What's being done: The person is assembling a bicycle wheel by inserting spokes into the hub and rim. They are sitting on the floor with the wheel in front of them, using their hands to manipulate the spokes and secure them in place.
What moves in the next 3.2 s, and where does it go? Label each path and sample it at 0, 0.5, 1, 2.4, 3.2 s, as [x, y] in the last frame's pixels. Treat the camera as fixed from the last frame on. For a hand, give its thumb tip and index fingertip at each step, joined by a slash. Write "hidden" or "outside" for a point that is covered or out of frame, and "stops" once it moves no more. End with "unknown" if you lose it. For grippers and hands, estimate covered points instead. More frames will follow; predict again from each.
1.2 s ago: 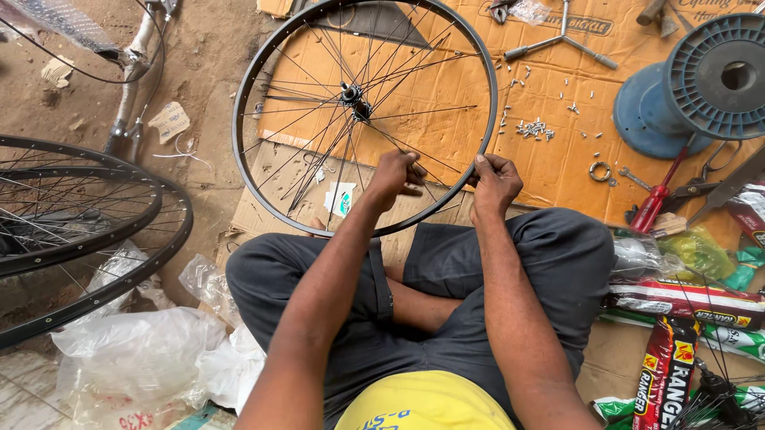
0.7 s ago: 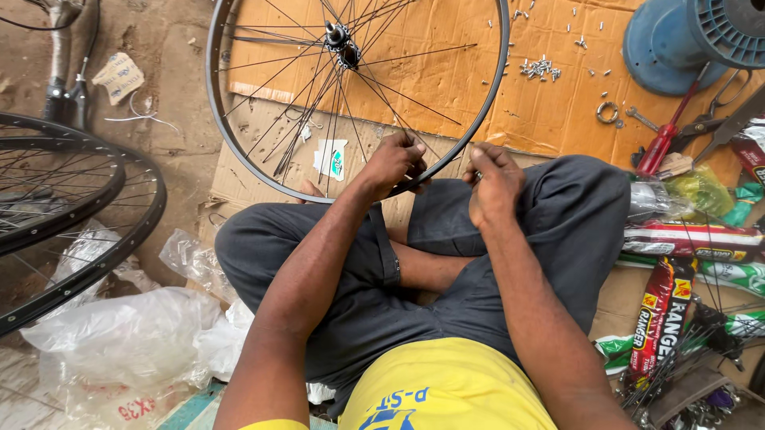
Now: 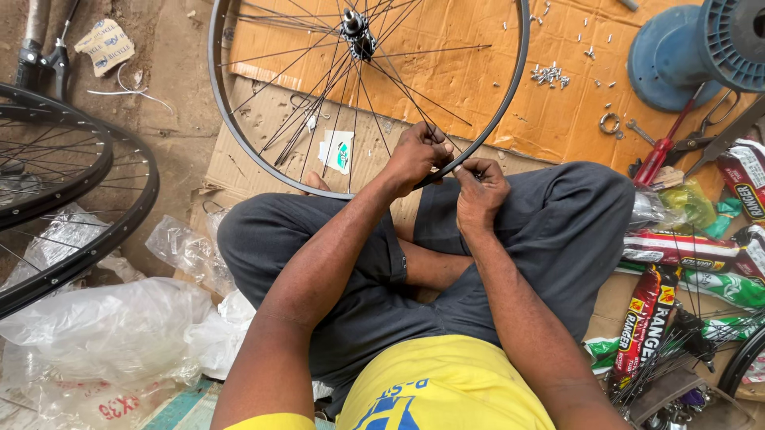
left hand: [450, 143]/[441, 140] [449, 145]/[439, 142] [450, 143]/[441, 142] [453, 150]/[443, 151] [450, 152]/[433, 162]
right hand: [456, 168]/[464, 166] [454, 169]/[462, 169] [452, 170]/[458, 172] [455, 164]/[456, 162] [524, 128]/[521, 124]

